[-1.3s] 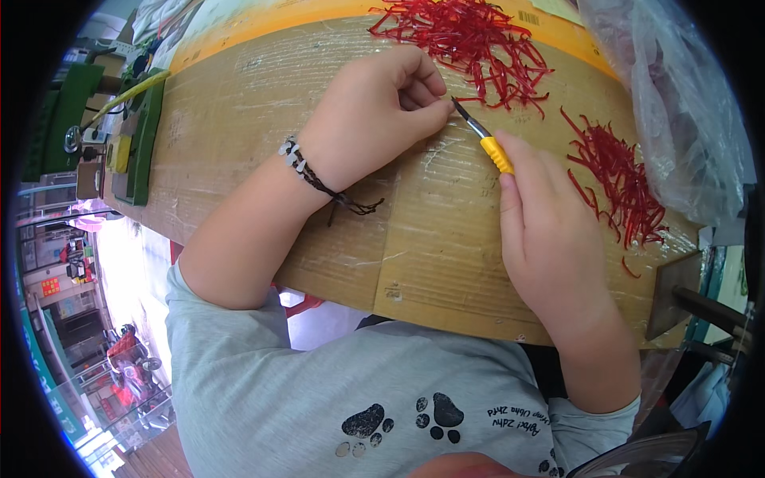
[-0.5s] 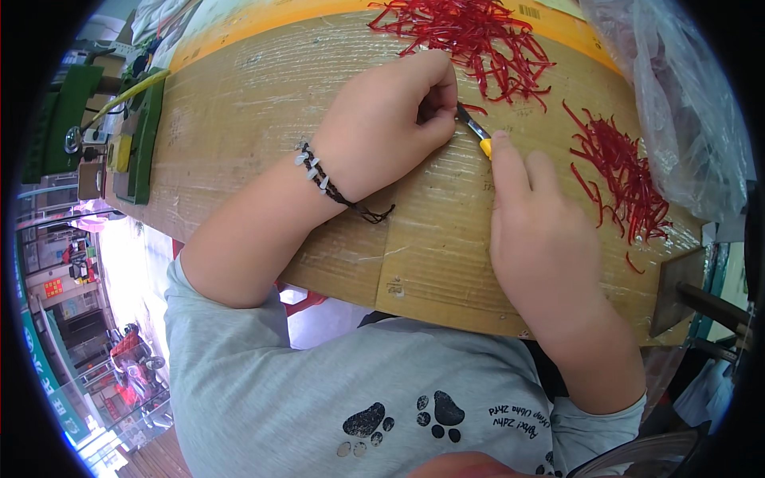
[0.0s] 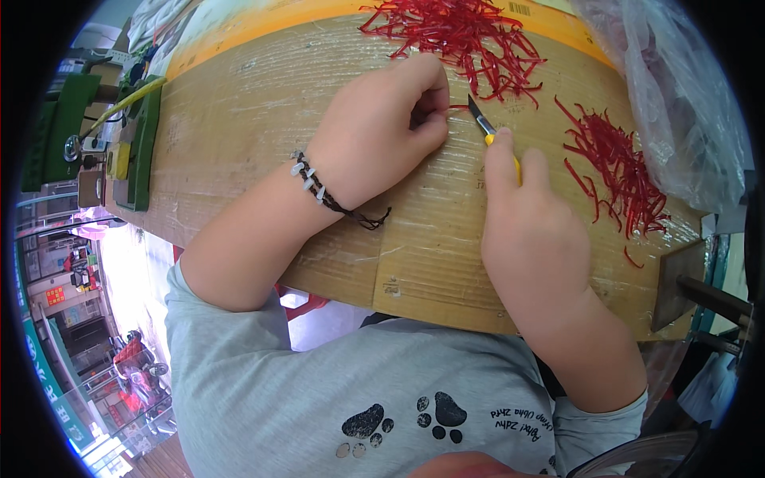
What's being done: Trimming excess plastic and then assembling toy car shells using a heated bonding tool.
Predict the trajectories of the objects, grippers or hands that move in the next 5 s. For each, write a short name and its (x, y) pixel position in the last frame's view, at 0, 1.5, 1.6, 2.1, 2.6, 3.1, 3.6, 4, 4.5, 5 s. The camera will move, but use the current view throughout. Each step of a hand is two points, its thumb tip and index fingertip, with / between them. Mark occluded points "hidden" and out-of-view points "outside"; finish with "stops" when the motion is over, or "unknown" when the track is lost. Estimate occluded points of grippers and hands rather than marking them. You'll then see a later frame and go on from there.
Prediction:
yellow utility knife: (491, 140) (520, 127) (532, 115) (522, 117) (493, 140) (495, 134) (493, 134) (510, 129) (512, 125) (500, 128)
thin red plastic strip: hidden (421, 76) (419, 77) (478, 107) (450, 89) (456, 85) (454, 94) (460, 97) (469, 103) (457, 80)
left hand: (437, 120)/(431, 106) (406, 79)/(406, 70) (406, 79)/(401, 67) (463, 111)/(456, 104) (433, 87)/(416, 76) (433, 82)/(420, 72) (438, 85)/(423, 78) (435, 86)/(409, 77) (442, 93)/(419, 81) (428, 77)/(442, 76)
right hand: (510, 191)/(506, 145) (538, 171)/(543, 121) (543, 162)/(550, 120) (524, 151)/(530, 115) (501, 169)/(509, 141) (499, 166)/(507, 135) (495, 168)/(509, 133) (510, 161)/(529, 124) (518, 158)/(525, 117) (496, 169)/(514, 115)

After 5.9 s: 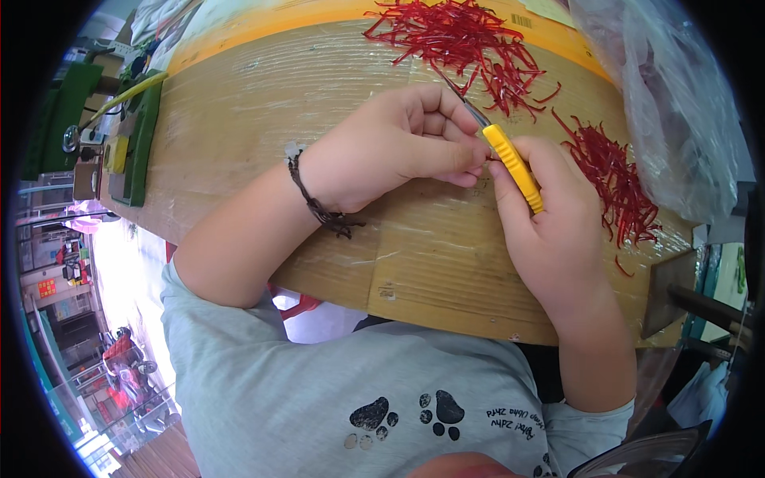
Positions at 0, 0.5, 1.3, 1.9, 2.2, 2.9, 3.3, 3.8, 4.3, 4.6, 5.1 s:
yellow utility knife: (496, 137) (591, 87) (543, 91) (540, 116) (520, 130) (510, 138) (505, 138) (506, 138) (518, 130) (495, 144) (587, 113)
thin red plastic strip: hidden hidden hidden (500, 133) (497, 132) (485, 135) (479, 129) (478, 129) (483, 160) (472, 153) hidden
left hand: (476, 154)/(478, 131) (463, 141)/(483, 110) (464, 168)/(487, 112) (465, 151)/(475, 91) (461, 183)/(490, 150) (448, 160)/(476, 148) (447, 153)/(463, 134) (451, 146)/(460, 128) (452, 158)/(470, 143) (451, 164)/(467, 143) (459, 167)/(488, 129)
right hand: (499, 177)/(507, 155) (590, 134)/(597, 111) (564, 129)/(556, 77) (543, 166)/(526, 94) (543, 173)/(525, 105) (532, 175)/(517, 106) (533, 180)/(513, 113) (530, 182)/(513, 111) (535, 164)/(516, 104) (513, 187)/(493, 131) (591, 163)/(595, 114)

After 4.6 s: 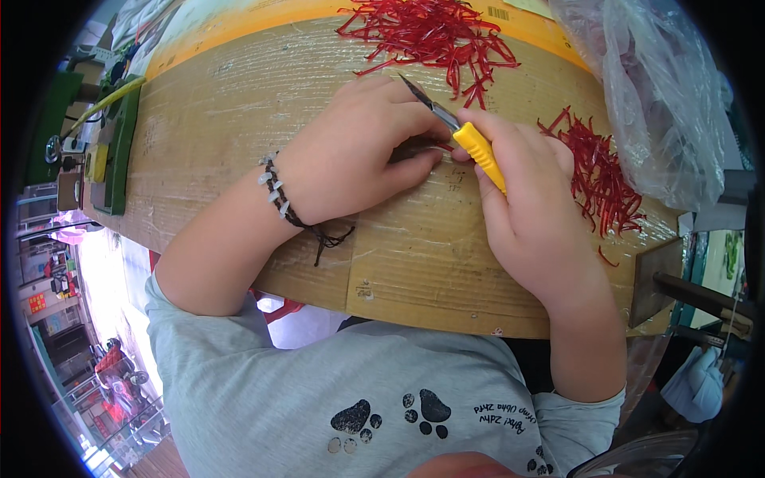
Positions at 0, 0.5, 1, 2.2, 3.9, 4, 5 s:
yellow utility knife: (469, 136) (563, 102) (518, 109) (481, 158) (478, 140) (475, 137) (545, 75)
thin red plastic strip: hidden (469, 99) (443, 104) (462, 115) (476, 164) (476, 164) hidden
left hand: (424, 159)/(440, 136) (432, 162)/(461, 122) (422, 161)/(445, 136) (418, 206)/(447, 138) (425, 223)/(468, 178) (424, 224)/(470, 179) (425, 221)/(474, 176)
right hand: (489, 179)/(465, 123) (569, 153)/(572, 103) (515, 140)/(521, 117) (507, 204)/(492, 155) (494, 179)/(499, 143) (492, 180)/(496, 145) (564, 120)/(557, 89)

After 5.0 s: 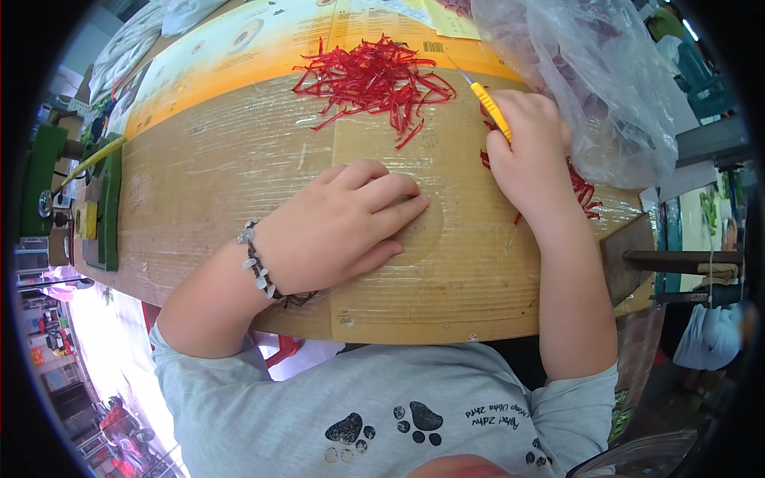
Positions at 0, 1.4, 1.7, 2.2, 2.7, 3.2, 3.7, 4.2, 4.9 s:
yellow utility knife: (482, 94) (453, 148) (481, 130) (448, 146) (466, 126) (440, 142) (421, 180) (417, 184) (438, 162)
thin red plastic strip: hidden (414, 172) (392, 165) (393, 178) (407, 183) (400, 171) (382, 147) (382, 148) (417, 200)
left hand: (389, 249)/(426, 203) (393, 229)/(413, 181) (378, 198)/(373, 189) (383, 208)/(368, 203) (392, 203)/(366, 187) (386, 192)/(379, 189) (367, 160)/(361, 156) (366, 159)/(360, 154) (396, 208)/(394, 200)
right hand: (506, 133)/(495, 105) (483, 189)/(451, 147) (470, 178)/(462, 156) (405, 202)/(418, 187) (427, 184)/(426, 175) (446, 175)/(444, 150) (434, 207)/(427, 171) (434, 207)/(427, 177) (429, 207)/(437, 188)

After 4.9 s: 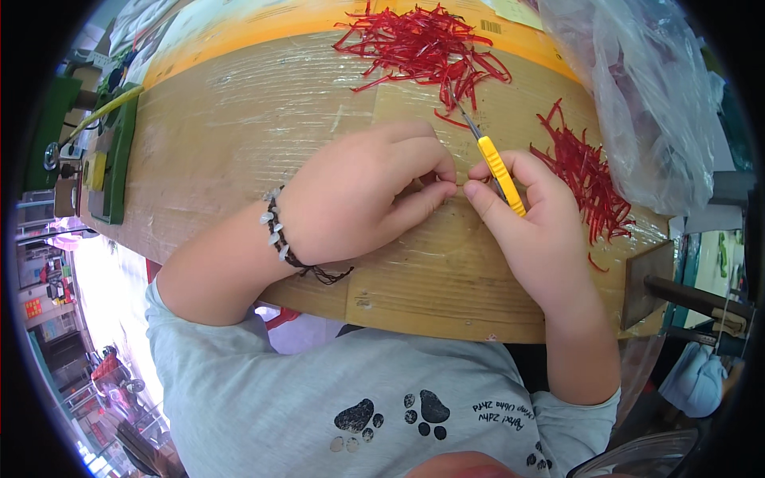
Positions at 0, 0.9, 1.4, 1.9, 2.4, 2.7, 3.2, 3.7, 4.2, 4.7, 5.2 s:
yellow utility knife: (488, 148) (483, 140) (484, 127) (494, 127) (488, 127) (453, 159) (462, 163) (479, 151) (492, 148) (543, 122) (586, 105)
thin red plastic strip: (451, 119) (456, 146) (463, 144) (468, 154) (455, 154) (435, 128) (441, 125) (439, 128) (438, 132) (496, 151) hidden
left hand: (436, 189)/(436, 180) (424, 165)/(440, 137) (421, 162)/(454, 138) (426, 166)/(449, 144) (431, 163)/(421, 152) (412, 141)/(395, 137) (416, 136)/(398, 133) (437, 137)/(432, 130) (423, 143)/(409, 136) (480, 168)/(471, 159) (459, 141)/(460, 116)
right hand: (471, 194)/(482, 175) (483, 165)/(495, 144) (479, 158)/(499, 159) (488, 164)/(508, 164) (474, 167)/(496, 159) (468, 186)/(473, 152) (472, 201)/(474, 164) (489, 179)/(492, 140) (491, 178)/(503, 142) (523, 150)/(524, 142) (581, 126)/(586, 115)

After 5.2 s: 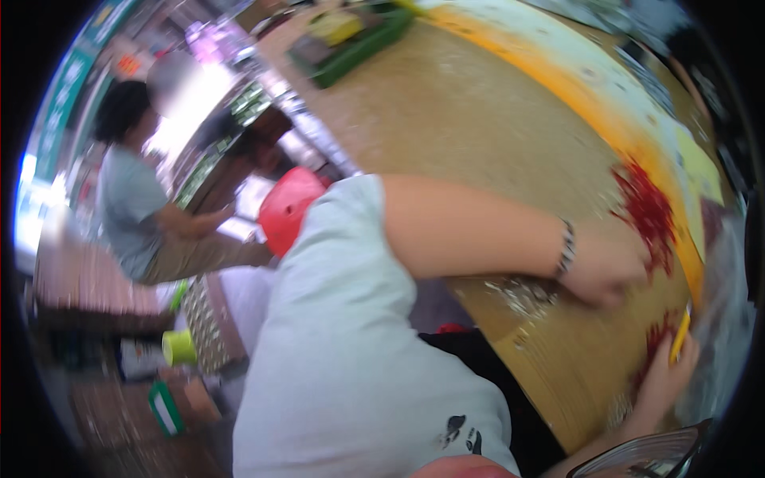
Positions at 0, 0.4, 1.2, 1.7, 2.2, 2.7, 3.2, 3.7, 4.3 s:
yellow utility knife: (684, 325) (676, 328) (652, 322) (660, 329) (669, 325) (661, 327) (662, 323) (621, 324) (615, 318)
thin red plastic strip: hidden hidden (617, 251) (638, 265) (639, 321) (641, 310) (642, 294) (613, 273) (613, 272)
thin red plastic strip: hidden hidden (616, 254) (624, 260) (637, 317) (630, 317) (631, 310) (615, 289) (615, 289)
left hand: (615, 299)/(625, 282) (600, 280)/(634, 258) (601, 246)/(606, 239) (619, 268)/(631, 255) (616, 326)/(631, 313) (620, 307)/(632, 307) (630, 298)/(629, 296) (601, 268)/(603, 260) (600, 275)/(603, 266)
right hand: (672, 337)/(679, 331) (660, 342)/(667, 335) (638, 344)/(647, 335) (639, 337)/(647, 329) (640, 326)/(637, 321) (634, 326)/(636, 318) (630, 322)/(633, 312) (615, 346)/(629, 325) (602, 347)/(619, 323)

